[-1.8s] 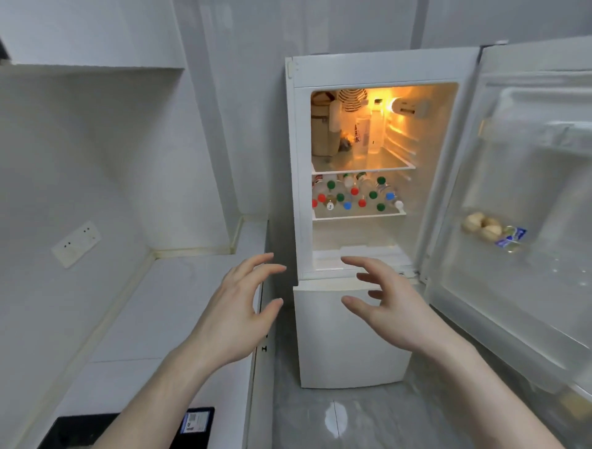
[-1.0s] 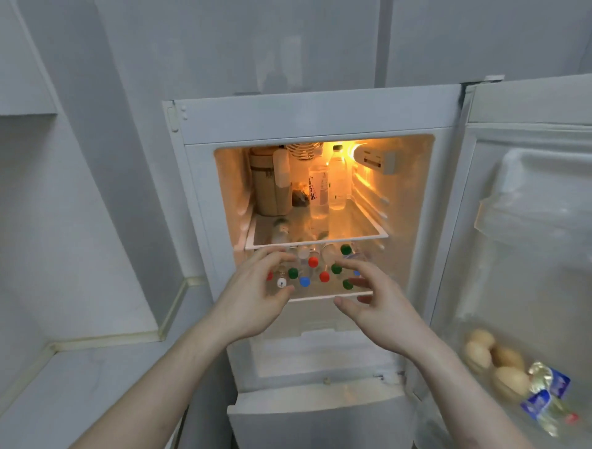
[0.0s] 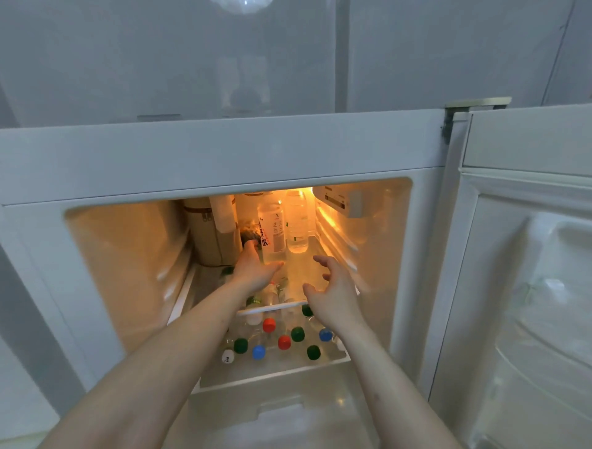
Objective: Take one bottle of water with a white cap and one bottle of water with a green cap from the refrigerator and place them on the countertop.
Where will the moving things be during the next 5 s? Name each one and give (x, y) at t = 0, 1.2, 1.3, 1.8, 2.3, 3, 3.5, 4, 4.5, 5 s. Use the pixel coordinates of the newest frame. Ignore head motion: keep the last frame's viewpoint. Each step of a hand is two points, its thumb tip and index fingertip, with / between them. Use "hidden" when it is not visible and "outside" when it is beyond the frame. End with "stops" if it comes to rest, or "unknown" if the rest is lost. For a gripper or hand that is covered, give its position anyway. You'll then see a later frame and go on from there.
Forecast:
white-capped bottle with white and red label: (271, 230) (258, 232) (255, 233) (237, 246) (188, 316) hidden hidden hidden hidden hidden
green-capped clear bottle: (296, 222) (293, 220) (290, 222) (288, 252) (284, 308) hidden hidden hidden hidden hidden
left hand: (284, 260)/(258, 241) (265, 242)/(254, 227) (263, 244)/(253, 230) (250, 270)/(229, 255) (207, 340)/(175, 312) unknown
right hand: (305, 282)/(315, 253) (279, 231)/(303, 222) (277, 235)/(299, 228) (266, 271)/(285, 251) (258, 325)/(277, 296) unknown

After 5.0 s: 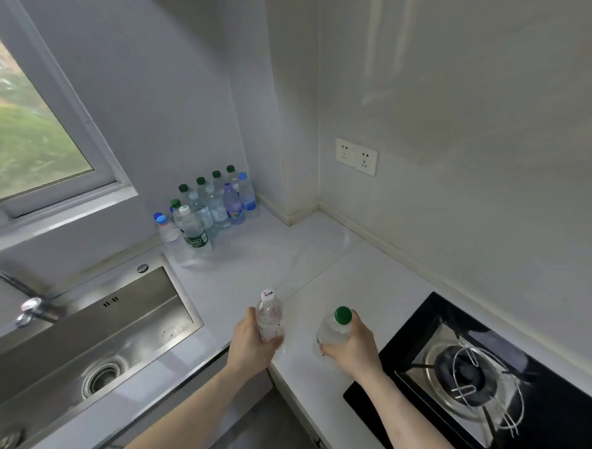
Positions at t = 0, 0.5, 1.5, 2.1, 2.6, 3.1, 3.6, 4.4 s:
white-capped bottle with white and red label: (269, 317) (271, 307) (238, 254) (217, 226) (204, 212) (202, 210) (201, 210) (185, 199)
green-capped clear bottle: (333, 331) (323, 317) (281, 266) (257, 238) (238, 218) (221, 203) (215, 203) (201, 195)
left hand: (281, 337)/(264, 323) (282, 321)/(264, 311) (236, 265)/(238, 238) (214, 231)/(219, 209) (203, 215)/(209, 201) (201, 216)/(207, 200) (202, 216)/(208, 201) (214, 239)/(223, 227)
right hand: (322, 345)/(335, 324) (316, 331)/(325, 308) (279, 281)/(286, 267) (260, 253)/(266, 240) (240, 232)/(247, 222) (222, 215)/(229, 205) (224, 216)/(231, 202) (246, 239)/(250, 220)

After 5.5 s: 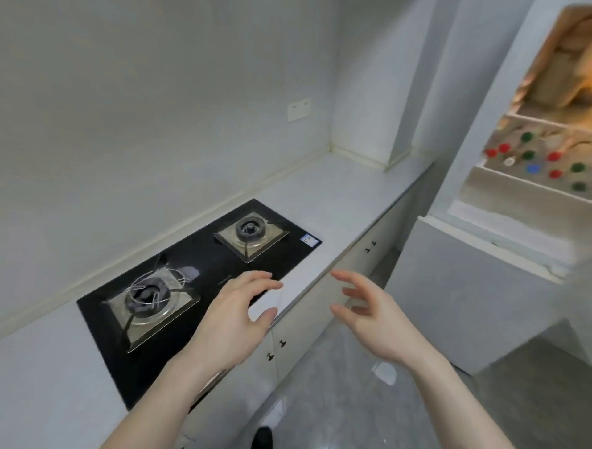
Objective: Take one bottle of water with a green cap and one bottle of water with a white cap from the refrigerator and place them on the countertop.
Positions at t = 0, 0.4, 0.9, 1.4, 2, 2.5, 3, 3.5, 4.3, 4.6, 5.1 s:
white-capped bottle with pale label: hidden (559, 140) (559, 140) (559, 140) (559, 140) (559, 140) (559, 140) (559, 140) (562, 141) (563, 142) (575, 134)
left hand: (274, 306)/(283, 284) (355, 263)/(368, 246) (391, 209)/(405, 198) (461, 204)/(477, 193) (543, 189)/(559, 178) (553, 165)/(566, 154) (543, 145)/(535, 135) (535, 141)/(533, 131) (536, 145)/(534, 136) (535, 147)/(531, 138) (537, 141)/(537, 132)
right hand: (334, 303)/(329, 271) (414, 271)/(419, 243) (451, 219)/(460, 198) (526, 216)/(542, 195) outside outside (561, 149)/(574, 139) (547, 149)/(562, 136) (540, 148)/(557, 142) (556, 145)/(570, 143) (587, 137)/(591, 127)

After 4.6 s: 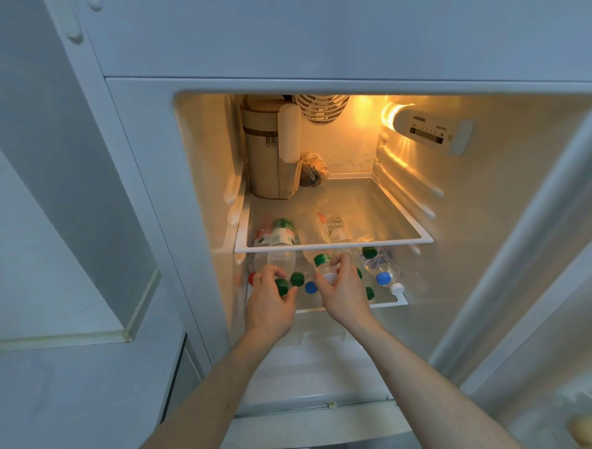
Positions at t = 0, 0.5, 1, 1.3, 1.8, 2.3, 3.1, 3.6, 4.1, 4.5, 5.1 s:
green-capped bottle with green and white label: (281, 252) (280, 271) (268, 368) (244, 415) outside outside hidden hidden hidden hidden hidden
white-capped bottle with pale label: (321, 263) (333, 271) (326, 343) (295, 396) outside outside hidden hidden hidden hidden hidden
left hand: (295, 285)/(283, 275) (294, 302)/(286, 288) (268, 341)/(262, 330) (248, 392)/(240, 383) outside outside unknown
right hand: (316, 271)/(330, 265) (350, 275)/(346, 263) (331, 312)/(331, 314) (286, 370)/(288, 368) outside/(215, 444) outside unknown

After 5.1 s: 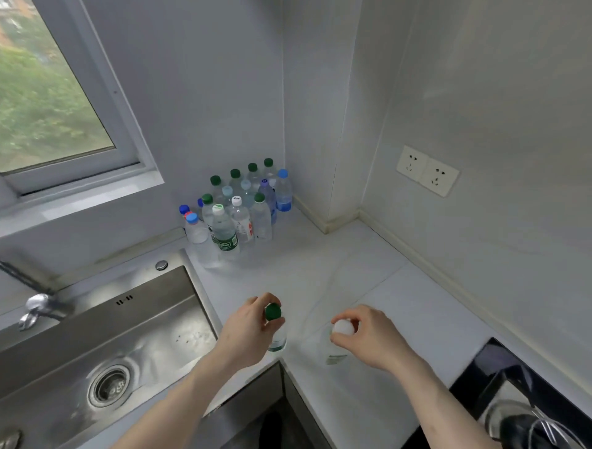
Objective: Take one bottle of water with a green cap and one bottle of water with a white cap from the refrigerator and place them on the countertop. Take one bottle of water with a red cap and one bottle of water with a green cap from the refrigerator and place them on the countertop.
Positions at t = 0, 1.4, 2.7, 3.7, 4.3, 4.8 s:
green-capped bottle with green and white label: (276, 331) (279, 245) (276, 207) stops
white-capped bottle with pale label: (338, 343) (311, 264) (297, 209) stops
left hand: (281, 315)/(279, 305) (286, 222)/(284, 212) (274, 186)/(271, 184) (250, 231)/(251, 217) (309, 272)/(318, 257) (426, 397)/(447, 381)
right hand: (334, 336)/(332, 324) (314, 253)/(313, 245) (298, 199)/(300, 193) (290, 237)/(290, 209) (348, 296)/(357, 264) outside/(512, 422)

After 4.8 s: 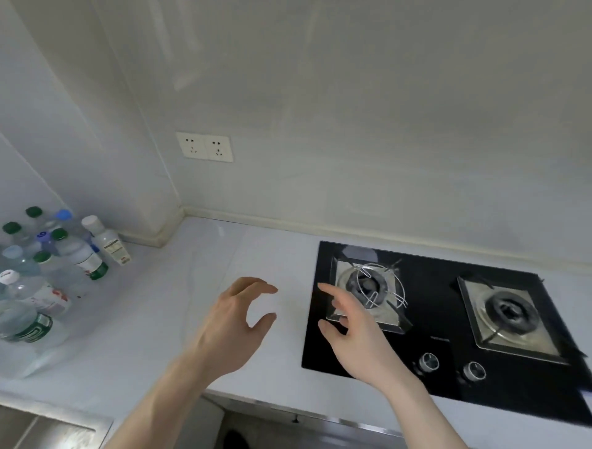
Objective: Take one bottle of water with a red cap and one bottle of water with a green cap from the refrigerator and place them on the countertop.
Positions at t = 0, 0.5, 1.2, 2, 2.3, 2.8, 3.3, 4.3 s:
left hand: (271, 310)/(277, 289) (474, 376)/(491, 358) outside unknown
right hand: (322, 319)/(319, 283) (548, 420)/(561, 375) outside unknown

